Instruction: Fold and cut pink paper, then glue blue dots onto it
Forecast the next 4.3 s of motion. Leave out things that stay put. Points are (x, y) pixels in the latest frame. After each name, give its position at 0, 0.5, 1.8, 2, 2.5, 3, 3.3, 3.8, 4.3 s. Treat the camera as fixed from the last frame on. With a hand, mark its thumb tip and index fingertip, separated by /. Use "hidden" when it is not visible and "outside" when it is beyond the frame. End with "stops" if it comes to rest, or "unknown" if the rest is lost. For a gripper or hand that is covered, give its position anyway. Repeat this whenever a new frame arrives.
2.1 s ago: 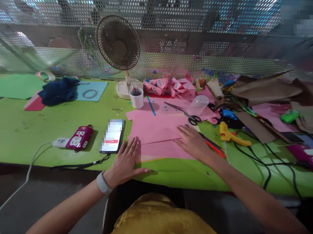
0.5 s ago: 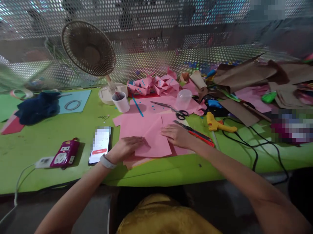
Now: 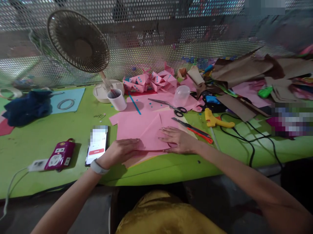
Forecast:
pink paper sheet with diagonal fold: (153, 135) (151, 131) (151, 130) (151, 130) (150, 131) (151, 130) stops
left hand: (138, 151)/(143, 147) (139, 134)/(136, 136) (161, 166)/(156, 137) (163, 171)/(158, 140) (162, 168)/(159, 140) stops
right hand: (165, 150)/(159, 140) (159, 129)/(166, 134) (161, 133)/(166, 134) (161, 133)/(166, 134) (161, 133)/(166, 134) (162, 133)/(166, 133) (162, 132)/(166, 133) (162, 132)/(167, 133) (153, 155)/(154, 135)

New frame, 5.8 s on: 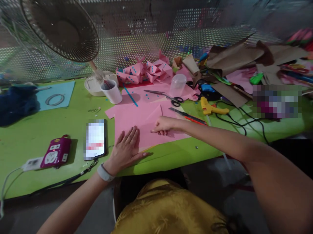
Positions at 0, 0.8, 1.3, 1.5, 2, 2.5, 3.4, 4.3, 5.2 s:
pink paper sheet with diagonal fold: (147, 124) (152, 121) (149, 123) (150, 123) (151, 119) (146, 117) stops
orange and black utility knife: (189, 118) (189, 118) (189, 118) (189, 118) (186, 115) (172, 112) (174, 119) (171, 123) (168, 126)
left hand: (147, 154)/(141, 129) (156, 131)/(145, 138) (139, 134)/(127, 140) (137, 125)/(130, 128) (154, 146)/(154, 126) (151, 144)/(149, 123) stops
right hand: (151, 134)/(159, 134) (154, 132)/(164, 133) (154, 133)/(164, 134) (159, 125)/(168, 126) (187, 118)/(188, 117) (175, 114)/(172, 111) (174, 122)/(171, 118) (173, 124)/(166, 121) (170, 129)/(163, 125)

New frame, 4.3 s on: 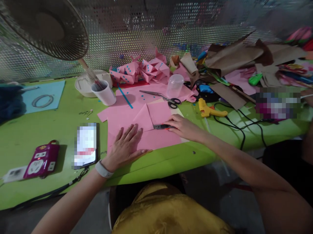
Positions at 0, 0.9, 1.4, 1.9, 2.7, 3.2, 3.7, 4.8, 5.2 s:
orange and black utility knife: (167, 127) (164, 130) (160, 132) (156, 132) (154, 135) (151, 136) (147, 136) (142, 136) (142, 139)
left hand: (145, 150)/(144, 129) (146, 152)/(143, 129) (138, 142)/(139, 127) (126, 130)/(130, 126) (126, 129)/(130, 126) (127, 130)/(129, 127) (124, 133)/(128, 128) (122, 133)/(130, 127) (122, 133)/(129, 127)
right hand: (169, 128)/(162, 124) (166, 133)/(159, 129) (163, 136)/(157, 130) (158, 136)/(152, 131) (155, 138)/(149, 134) (153, 140)/(147, 135) (150, 140)/(144, 135) (145, 141)/(138, 136) (145, 143)/(138, 139)

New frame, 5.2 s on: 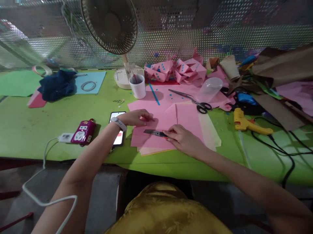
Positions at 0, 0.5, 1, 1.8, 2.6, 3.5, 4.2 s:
pink paper sheet with diagonal fold: (163, 118) (164, 119) (165, 117) (164, 96) (168, 92) stops
pink paper strip: hidden hidden hidden (161, 123) (168, 123) (164, 129) (167, 126)
orange and black utility knife: (165, 135) (193, 128) (217, 125) (228, 131) stops
left hand: (147, 125)/(154, 122) (152, 128)/(155, 119) (154, 128)/(158, 117) (157, 105)/(154, 103) (160, 124)/(164, 121) (158, 131)/(161, 130) (157, 127)/(151, 129)
right hand: (168, 140)/(161, 135) (196, 134)/(190, 126) (208, 126)/(206, 119) (170, 123)/(171, 117) (179, 124)/(172, 121) (169, 133)/(169, 131) (173, 128)/(175, 129)

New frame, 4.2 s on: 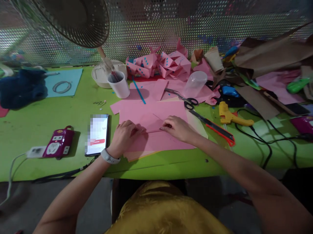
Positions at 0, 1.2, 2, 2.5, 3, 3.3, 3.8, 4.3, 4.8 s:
pink paper strip: (154, 126) (153, 128) (157, 127) (155, 130) (156, 133) (156, 130) (149, 130) (151, 129) (154, 132)
right hand: (160, 128)/(163, 129) (161, 127)/(164, 130) (172, 123)/(178, 126) (153, 152)/(154, 126) (163, 150)/(165, 125) (168, 147)/(172, 124) (153, 150)/(154, 126) (166, 127)/(169, 125) (153, 137)/(162, 133)

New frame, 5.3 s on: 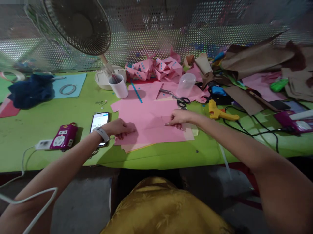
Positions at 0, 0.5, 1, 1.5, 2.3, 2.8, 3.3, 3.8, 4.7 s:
pink paper strip: (150, 125) (147, 126) (148, 126) (150, 127) (151, 125) (153, 124) (155, 124) (157, 122) (152, 127)
left hand: (138, 132)/(126, 135) (136, 129)/(134, 129) (141, 130)/(143, 129) (143, 131)/(146, 128) (143, 126)/(142, 126) (158, 140)/(153, 121) (158, 141)/(155, 120) (158, 141)/(156, 122) (156, 142)/(152, 123)
right hand: (165, 128)/(173, 126) (160, 123)/(159, 124) (160, 126)/(156, 126) (161, 128)/(159, 128) (157, 125)/(159, 125) (156, 123)/(157, 124) (161, 123)/(163, 124) (168, 119)/(168, 117) (150, 144)/(152, 126)

